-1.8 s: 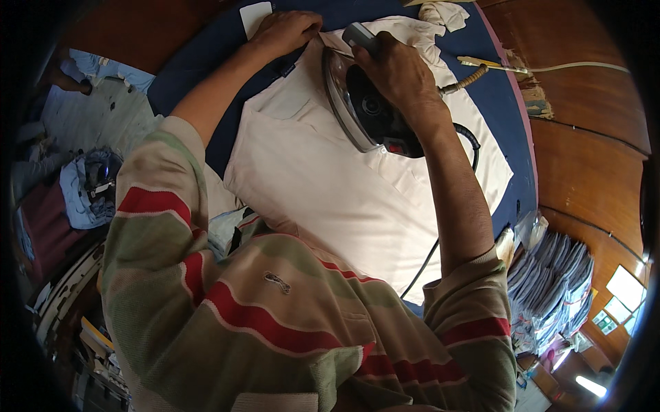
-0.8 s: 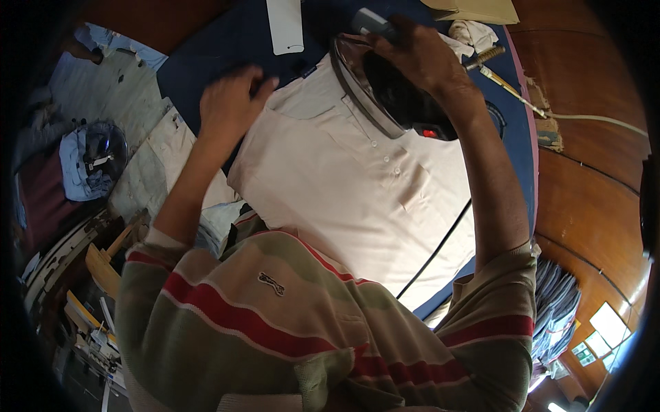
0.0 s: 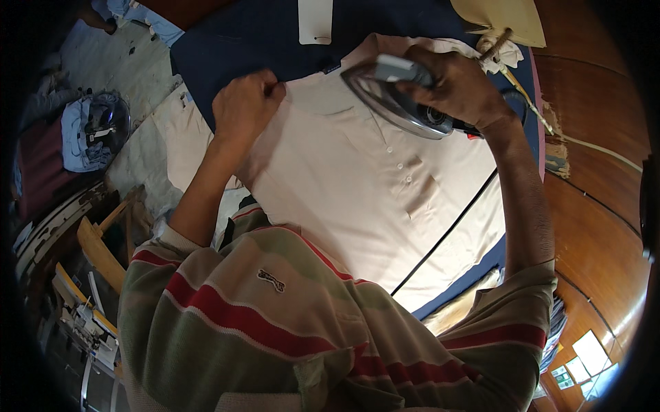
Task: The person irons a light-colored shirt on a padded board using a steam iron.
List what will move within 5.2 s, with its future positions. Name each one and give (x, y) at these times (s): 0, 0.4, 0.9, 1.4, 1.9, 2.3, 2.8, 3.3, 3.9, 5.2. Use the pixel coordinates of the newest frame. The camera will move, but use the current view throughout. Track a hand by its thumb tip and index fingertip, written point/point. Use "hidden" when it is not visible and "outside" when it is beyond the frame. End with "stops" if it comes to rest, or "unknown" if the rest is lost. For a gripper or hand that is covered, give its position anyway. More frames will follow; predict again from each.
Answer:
black and steel steam iron: (404, 98) (385, 99) (434, 150) (396, 131) (379, 122) (378, 124) (356, 125) (345, 119) (349, 189) (319, 166)
cream buttoned shirt: (376, 185) (378, 190) (386, 203) (387, 222) (389, 226) (393, 211) (375, 198) (373, 204) (369, 228) (370, 221)
left hand: (278, 87)/(271, 88) (275, 85)/(268, 82) (337, 113)/(340, 104) (396, 202)/(406, 197) (403, 205)/(407, 202) (368, 205)/(378, 200) (272, 81)/(265, 77) (257, 101)/(251, 94) (278, 81)/(271, 79) (257, 130)/(253, 128)
right hand: (399, 84)/(403, 52) (367, 85)/(369, 52) (429, 134)/(437, 108) (393, 120)/(397, 87) (362, 112)/(357, 76) (367, 112)/(368, 80) (334, 110)/(340, 75) (318, 101)/(323, 66) (337, 154)/(363, 129) (304, 130)/(331, 105)

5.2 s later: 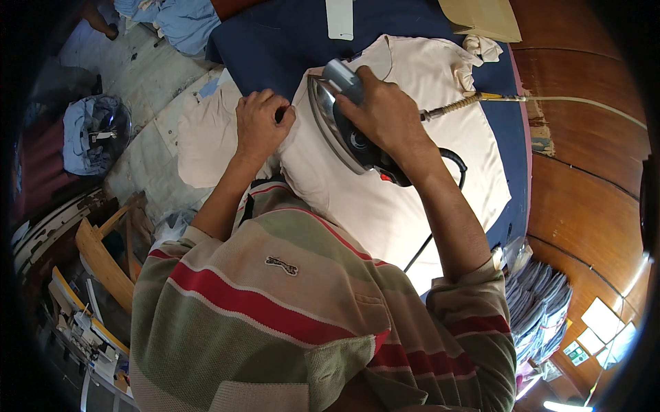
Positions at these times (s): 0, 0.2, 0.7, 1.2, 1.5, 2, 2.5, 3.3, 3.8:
black and steel steam iron: (353, 132) (348, 130) (355, 140) (355, 158) (426, 227) (457, 213) (447, 199) (420, 252) (479, 209)
cream buttoned shirt: (387, 194) (387, 191) (388, 204) (392, 172) stops
left hand: (289, 110)/(284, 108) (287, 110)/(284, 107) (307, 74)/(299, 71) (296, 68)/(299, 54) (335, 106)/(348, 79) (370, 97)/(390, 74) (364, 99)/(390, 75) (360, 90)/(387, 70) (401, 226)/(424, 214)
right hand: (342, 100)/(361, 83) (336, 99)/(354, 80) (347, 107)/(368, 92) (355, 135)/(374, 121) (439, 210)/(447, 202) (469, 194)/(476, 192) (449, 188)/(456, 178) (419, 260)/(427, 239) (489, 199)/(498, 190)

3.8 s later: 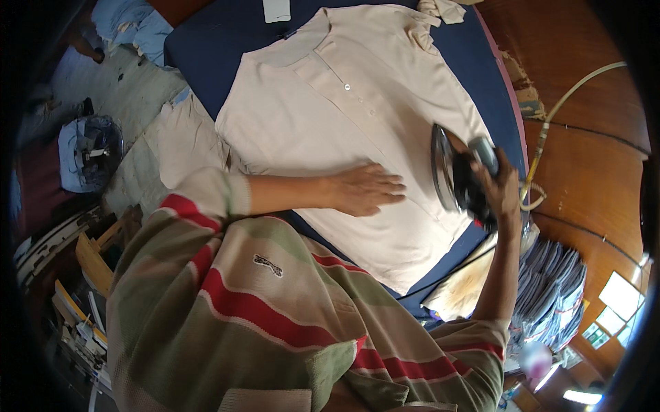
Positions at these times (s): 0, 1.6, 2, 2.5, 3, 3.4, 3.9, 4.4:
black and steel steam iron: (462, 177) (416, 158) (410, 133) (429, 134) (420, 147) (415, 139) (418, 147) (409, 130)
cream buttoned shirt: (361, 139) (361, 139) (361, 139) (361, 139) (361, 145) (361, 145) (359, 149) (363, 155)
left hand: (377, 207)/(402, 192) (339, 82)/(347, 57) (325, 74)/(327, 45) (353, 82)/(359, 77) (355, 80)/(353, 76) (358, 86)/(355, 77) (363, 91)/(357, 81) (361, 83)/(356, 76)
right hand: (470, 163)/(482, 154) (420, 130)/(430, 118) (408, 105)/(421, 96) (430, 112)/(439, 101) (423, 131)/(433, 118) (416, 123)/(424, 110) (423, 133)/(431, 122) (409, 110)/(417, 98)

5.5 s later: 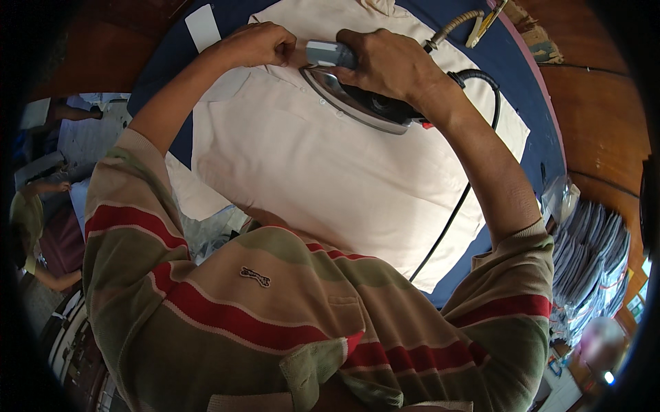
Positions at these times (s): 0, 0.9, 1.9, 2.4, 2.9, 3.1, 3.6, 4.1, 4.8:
black and steel steam iron: (359, 95) (354, 88) (398, 137) (390, 164) (380, 187) (475, 235) (521, 235) (516, 234) (508, 232)
cream buttoned shirt: (356, 149) (358, 144) (351, 145) (347, 136) (347, 136) (347, 136) (375, 156) (367, 137) (397, 165)
left hand: (280, 62)/(283, 55) (257, 64)/(252, 63) (256, 64)/(259, 56) (272, 86)/(281, 55) (250, 86)/(250, 53) (210, 162)/(192, 146) (276, 215)/(280, 221) (292, 215)/(293, 219) (279, 210)/(279, 214)
right hand: (338, 70)/(347, 52) (327, 67)/(337, 45) (394, 107)/(406, 88) (390, 154)/(403, 130) (386, 176)/(402, 147) (494, 217)/(508, 203) (542, 221)/(554, 218) (448, 50)/(454, 35) (521, 221)/(542, 216)

